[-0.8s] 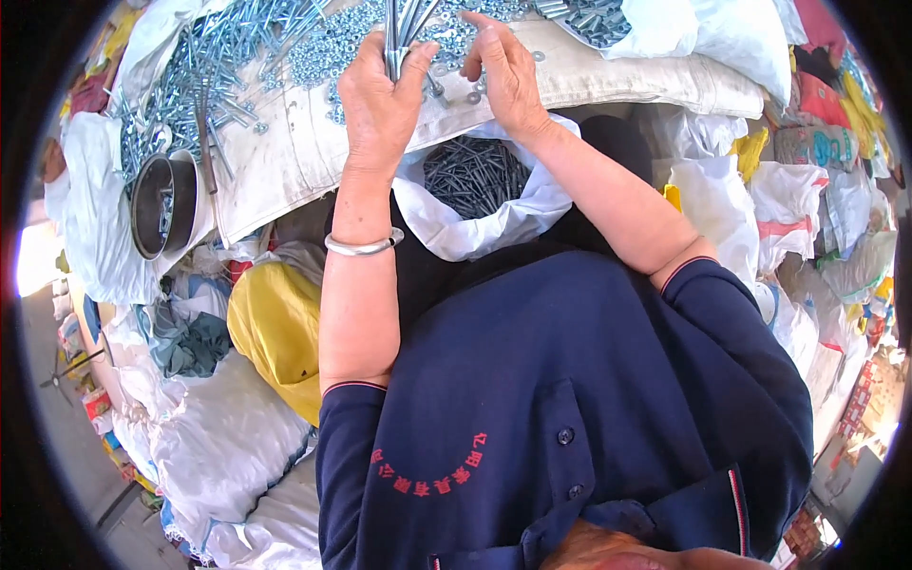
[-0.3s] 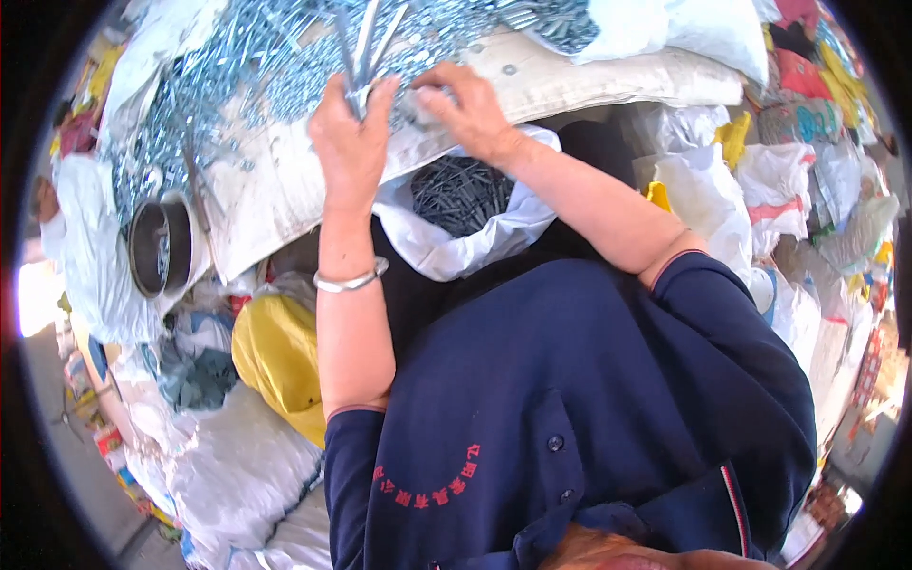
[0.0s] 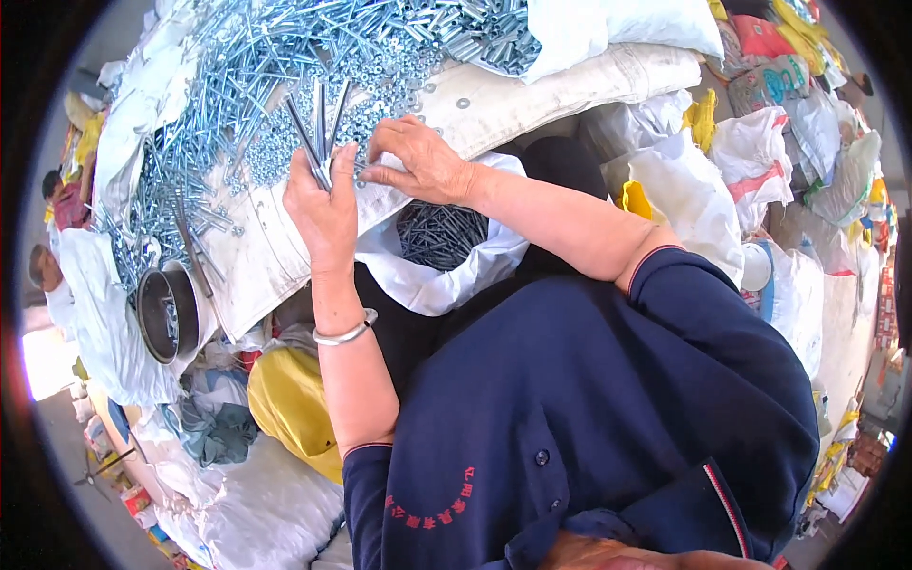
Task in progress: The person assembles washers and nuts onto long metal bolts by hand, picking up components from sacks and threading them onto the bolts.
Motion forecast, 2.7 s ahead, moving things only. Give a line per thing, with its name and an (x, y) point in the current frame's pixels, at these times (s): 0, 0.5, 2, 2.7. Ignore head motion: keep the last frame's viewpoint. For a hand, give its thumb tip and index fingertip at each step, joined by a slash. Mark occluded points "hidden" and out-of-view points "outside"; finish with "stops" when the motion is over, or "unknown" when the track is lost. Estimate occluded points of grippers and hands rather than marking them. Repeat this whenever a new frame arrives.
bunch of long metal bolts: (319, 135) (345, 174) (367, 221) (372, 233)
small metal nut: (362, 177) (408, 209) (415, 160) hidden
left hand: (350, 144)/(326, 154) (374, 185)/(357, 195) (397, 231)/(392, 248) (400, 243)/(392, 258)
right hand: (367, 179)/(371, 160) (411, 221)/(420, 198) (425, 149)/(410, 155) (401, 193)/(397, 194)

